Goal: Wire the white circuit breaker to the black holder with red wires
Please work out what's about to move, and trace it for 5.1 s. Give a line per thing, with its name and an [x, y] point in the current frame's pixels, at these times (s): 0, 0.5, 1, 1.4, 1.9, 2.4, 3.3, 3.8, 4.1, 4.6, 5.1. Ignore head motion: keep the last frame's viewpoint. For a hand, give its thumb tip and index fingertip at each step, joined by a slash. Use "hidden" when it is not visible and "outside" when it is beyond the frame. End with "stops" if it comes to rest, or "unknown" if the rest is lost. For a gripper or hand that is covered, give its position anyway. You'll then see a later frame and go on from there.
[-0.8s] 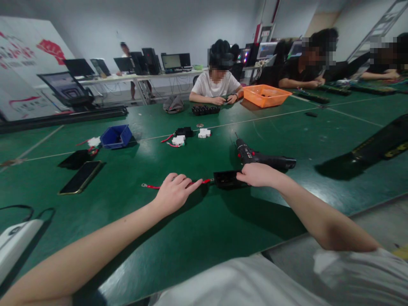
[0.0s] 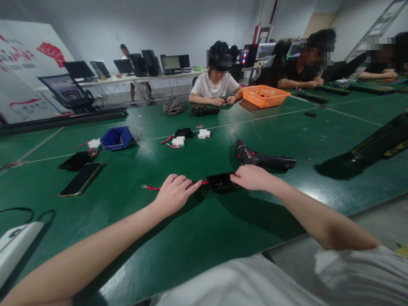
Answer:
left hand: [189, 188]/[201, 181] [191, 188]/[197, 179] [191, 187]/[188, 185] stops
right hand: [230, 174]/[241, 185] [227, 169]/[242, 180] [226, 168]/[238, 177] [225, 171]/[237, 177] [225, 169]/[238, 176] [234, 163]/[230, 162] [216, 173]/[213, 169] [212, 175]/[209, 176] [213, 174]/[212, 174] stops

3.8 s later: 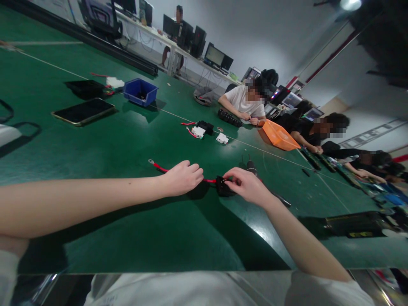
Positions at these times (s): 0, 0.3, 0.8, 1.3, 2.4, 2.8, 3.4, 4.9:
right hand: [227, 182]/[223, 181] [227, 182]/[225, 181] [227, 183]/[225, 183] [228, 183]/[225, 183] [224, 182]/[222, 183] [224, 182]/[223, 182] [223, 182]/[222, 182] [233, 170]/[232, 170]

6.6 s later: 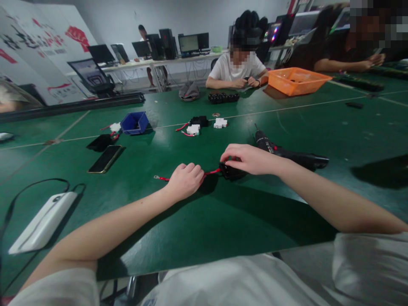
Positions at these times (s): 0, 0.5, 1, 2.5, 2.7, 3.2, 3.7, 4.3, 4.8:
left hand: [204, 175]/[198, 177] [204, 175]/[198, 177] [204, 175]/[198, 177] [204, 176]/[199, 177] [204, 176]/[198, 178] [203, 177]/[201, 176] [181, 181]/[178, 169] [181, 182]/[179, 179] [184, 177]/[184, 163]
right hand: [227, 163]/[222, 164] [230, 167]/[228, 167] [227, 168]/[225, 168] [227, 166]/[225, 168] [229, 164]/[225, 166] [228, 188]/[214, 165] [227, 182]/[214, 164] [225, 186]/[213, 162] [285, 165]/[269, 145]

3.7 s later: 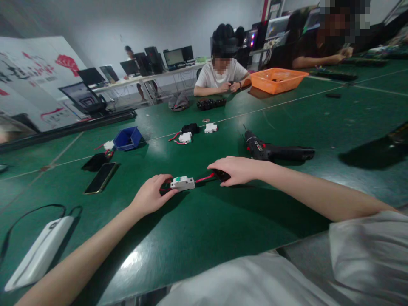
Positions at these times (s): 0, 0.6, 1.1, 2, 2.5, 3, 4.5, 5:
black cordless drill: [271, 151] [271, 151] [269, 150] [280, 151] [291, 166] [287, 173] stops
left hand: [177, 190]/[173, 178] [177, 191]/[175, 188] [178, 186]/[177, 172] [195, 184]/[193, 185] stops
right hand: [222, 185]/[207, 168] [220, 189]/[206, 167] [274, 161]/[257, 143] [263, 164]/[265, 159] [271, 168]/[266, 176] [267, 177]/[264, 182] [269, 171]/[262, 179] [267, 171]/[263, 182]

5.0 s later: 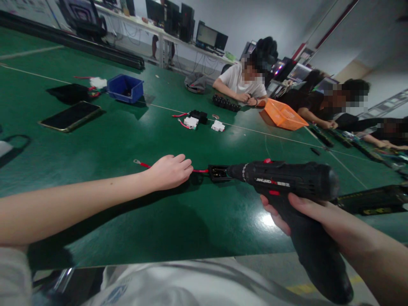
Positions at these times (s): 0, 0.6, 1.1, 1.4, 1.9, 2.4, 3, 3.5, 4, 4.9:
black cordless drill: [295, 199] [294, 202] [296, 201] [295, 200] [295, 200] [294, 200] [295, 200] [295, 200] [295, 203] [279, 176]
right hand: [282, 193]/[263, 199] [280, 196]/[262, 201] [279, 193]/[265, 202] [279, 192]/[266, 202] [278, 195]/[265, 203] [280, 195]/[267, 204] [281, 195]/[268, 205] [282, 195]/[267, 204] [284, 197]/[271, 202] [255, 179]/[256, 172]

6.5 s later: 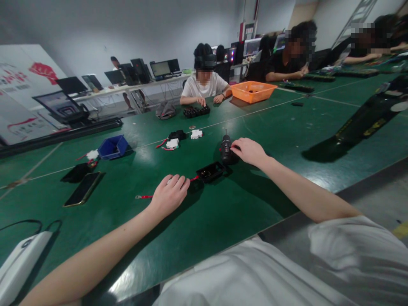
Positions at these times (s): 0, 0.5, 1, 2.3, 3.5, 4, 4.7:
black cordless drill: [229, 150] [231, 150] [231, 153] [236, 150] stops
left hand: [186, 188]/[190, 181] [185, 188]/[189, 180] [190, 193]/[196, 187] [190, 193]/[196, 191] stops
right hand: [231, 148]/[232, 148] [233, 148]/[233, 149] [234, 149]/[232, 151] [227, 160]/[219, 153] [225, 156]/[223, 143] [225, 155]/[220, 144] [227, 158]/[222, 144]

